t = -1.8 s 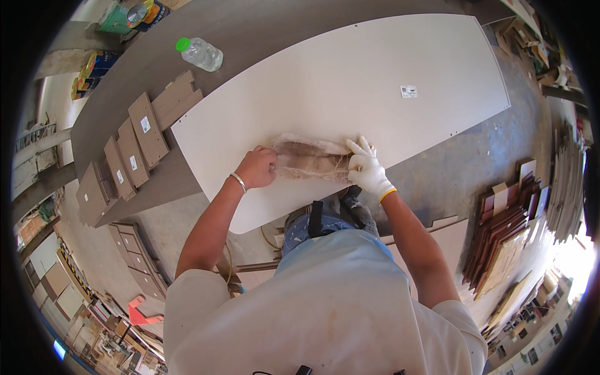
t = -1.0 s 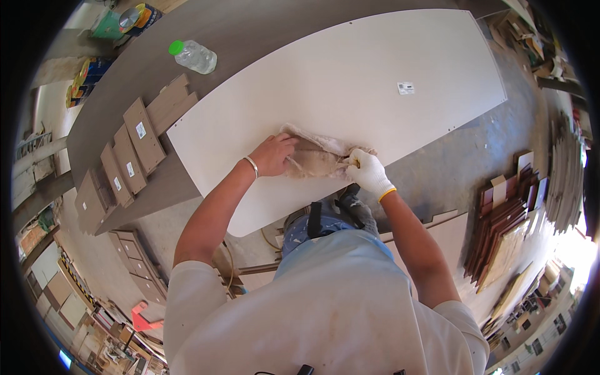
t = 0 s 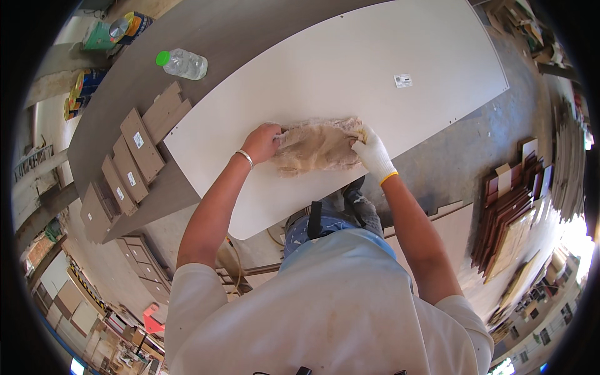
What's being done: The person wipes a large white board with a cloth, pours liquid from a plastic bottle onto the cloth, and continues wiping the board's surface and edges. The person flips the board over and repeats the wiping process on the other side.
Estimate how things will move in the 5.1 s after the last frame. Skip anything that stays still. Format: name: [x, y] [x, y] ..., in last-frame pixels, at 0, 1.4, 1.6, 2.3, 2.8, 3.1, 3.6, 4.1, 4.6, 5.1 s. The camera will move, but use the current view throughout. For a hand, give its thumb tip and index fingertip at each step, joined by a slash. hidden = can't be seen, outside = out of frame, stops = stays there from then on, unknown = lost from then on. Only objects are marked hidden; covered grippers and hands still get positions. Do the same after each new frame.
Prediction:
beige cloth rag: [318, 146] [316, 145] [318, 147] [329, 147] [367, 167] [396, 218] [410, 203] [403, 205] [393, 177] [425, 222]
left hand: [278, 139]/[277, 136] [303, 173]/[302, 167] [309, 181]/[309, 174] [297, 153]/[291, 154] [392, 211]/[395, 190] [401, 208]/[392, 184] [415, 199]/[406, 184] [370, 196]/[364, 191] [384, 198]/[381, 168] [395, 137]/[402, 120]
right hand: [355, 143]/[353, 132] [359, 142]/[362, 132] [359, 140]/[365, 129] [359, 148]/[357, 144] [387, 170]/[375, 161] [425, 209]/[399, 184] [453, 178]/[421, 175] [422, 213]/[408, 182] [388, 176]/[379, 166] [431, 226]/[430, 218]

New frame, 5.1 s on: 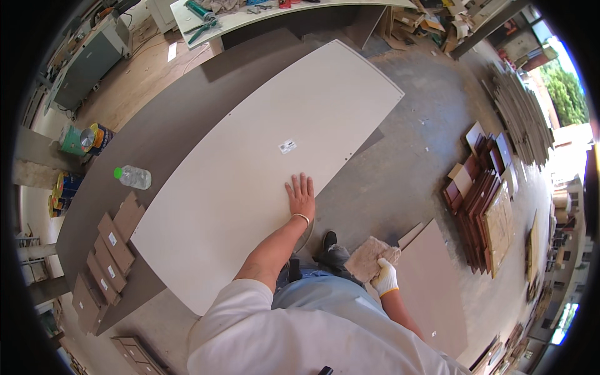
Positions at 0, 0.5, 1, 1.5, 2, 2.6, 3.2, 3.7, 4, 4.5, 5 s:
beige cloth rag: [370, 258] [393, 246] [381, 201] [360, 156] [408, 158] [429, 71] [376, 158] [369, 162] [370, 163] [384, 161] [383, 152]
large white board: [264, 169] [267, 152] [284, 168] [271, 178] [305, 189] [289, 129] [276, 109] [284, 131] [287, 143] [304, 171] [288, 171]
left hand: [308, 195]/[308, 178] [302, 175]/[297, 160] [314, 211]/[313, 194] [280, 244]/[273, 228] [317, 268]/[309, 245] [251, 152]/[233, 132] [214, 59]/[190, 74] [226, 87]/[211, 99] [238, 97]/[226, 107] [247, 112]/[239, 128] [237, 136]/[233, 138]
right hand: [377, 259]/[375, 252] [400, 247]/[395, 242] [391, 198]/[380, 191] [370, 158]/[368, 153] [418, 158]/[416, 150] [444, 72]/[436, 65] [383, 155]/[377, 154] [375, 161]/[372, 160] [378, 159]/[371, 161] [393, 156]/[383, 156] [390, 147]/[380, 148]

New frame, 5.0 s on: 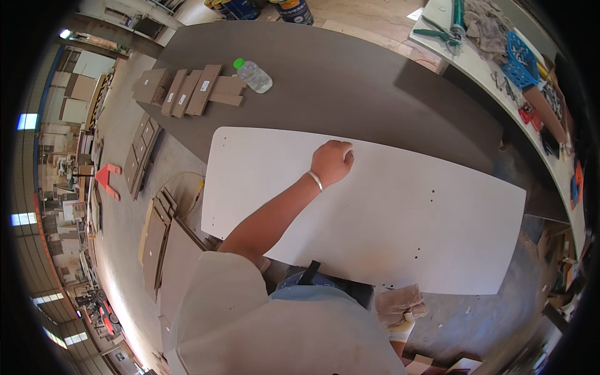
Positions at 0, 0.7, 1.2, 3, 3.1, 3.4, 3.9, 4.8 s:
beige cloth rag: [400, 304] [314, 241] [465, 336] [323, 143] [317, 144] [289, 165] [346, 145] [217, 134]
clear plastic bottle with green cap: [254, 76] [254, 76] [254, 76] [255, 126] [249, 131] [235, 176] [216, 191] [185, 129]
left hand: [346, 158]/[344, 153] [292, 209]/[296, 191] [301, 217]/[300, 196] [256, 133]/[263, 124] [252, 135]/[259, 127] [242, 181]/[244, 172] [231, 198]/[219, 184] [199, 129]/[193, 126]
right hand: [406, 310]/[406, 298] [322, 248]/[321, 242] [465, 332]/[468, 330] [326, 148]/[324, 144] [324, 149]/[321, 145] [292, 168]/[289, 163] [355, 146]/[357, 138] [221, 148]/[212, 140]

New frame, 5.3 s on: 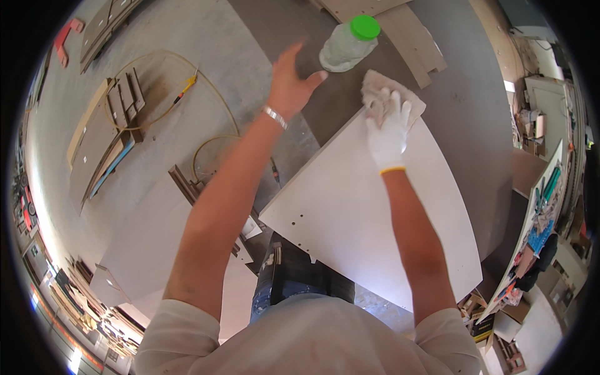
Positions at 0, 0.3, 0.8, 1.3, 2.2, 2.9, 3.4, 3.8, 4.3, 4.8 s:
beige cloth rag: [389, 98] [347, 143] [290, 185] [279, 204] [320, 240] [381, 290] [337, 257] [313, 240] [308, 238] [366, 285]
large white board: [384, 216] [384, 216] [400, 190] [403, 193] [392, 227] [392, 227] [392, 227] [392, 227] [375, 223] [377, 221]
left hand: [323, 71]/[302, 48] [253, 240]/[254, 234] [315, 249]/[299, 223] [331, 258]/[330, 235] [335, 276]/[341, 259] [271, 268]/[275, 261] [293, 285]/[298, 276] [273, 259]/[274, 250] [286, 186]/[285, 173] [275, 184]/[273, 169]
right hand: [374, 117]/[386, 94] [348, 171]/[342, 151] [297, 203]/[281, 181] [285, 222]/[270, 207] [327, 255]/[313, 246] [376, 296]/[373, 288] [335, 270]/[328, 262] [305, 250]/[305, 238] [298, 244]/[299, 235] [351, 287]/[359, 281]

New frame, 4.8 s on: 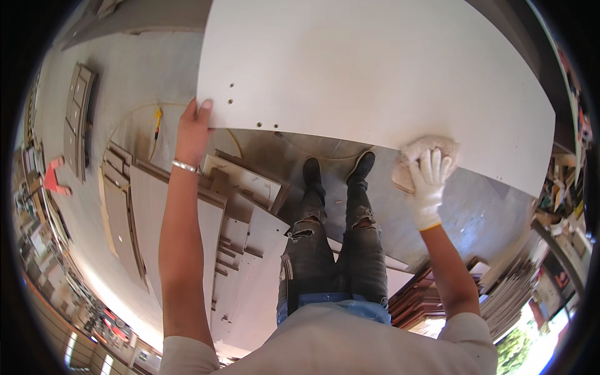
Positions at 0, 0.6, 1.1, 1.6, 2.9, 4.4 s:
beige cloth rag: [425, 161] [497, 176] [504, 183] [484, 174] [494, 172] [527, 185]
large white board: [375, 75] [386, 86] [430, 87] stops
left hand: [209, 100]/[209, 96] [176, 105]/[168, 100] [473, 84]/[486, 71] [495, 112]/[505, 99] [492, 118]/[503, 106] [490, 115]/[498, 99]
right hand: [408, 179]/[410, 160] [491, 175]/[497, 170] [489, 177]/[496, 173] [476, 171]/[486, 164] [494, 173]/[495, 171] [529, 188]/[530, 185]

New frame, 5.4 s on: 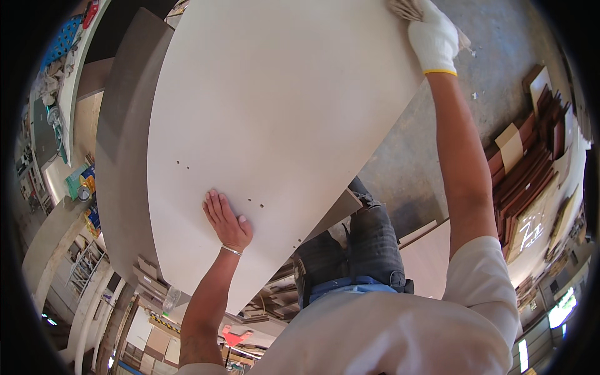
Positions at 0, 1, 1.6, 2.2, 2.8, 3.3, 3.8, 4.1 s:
beige cloth rag: [417, 14] outside outside [420, 8] [415, 7] [192, 197] [191, 229] [181, 214]
clear plastic bottle with green cap: [171, 300] [171, 300] [171, 300] [171, 300] [171, 300] [171, 300] [168, 299] [150, 294]
left hand: [241, 214]/[221, 193] [245, 215]/[227, 196] [246, 216]/[227, 196] [252, 210]/[234, 191] [241, 203]/[220, 189] [189, 293]/[193, 303] [171, 289]/[172, 290] [160, 281]/[156, 285]
right hand: [404, 9]/outside outside outside [418, 14]/[424, 5] [401, 12]/outside [204, 204]/[191, 199] [204, 238]/[191, 235] [182, 224]/[186, 210]

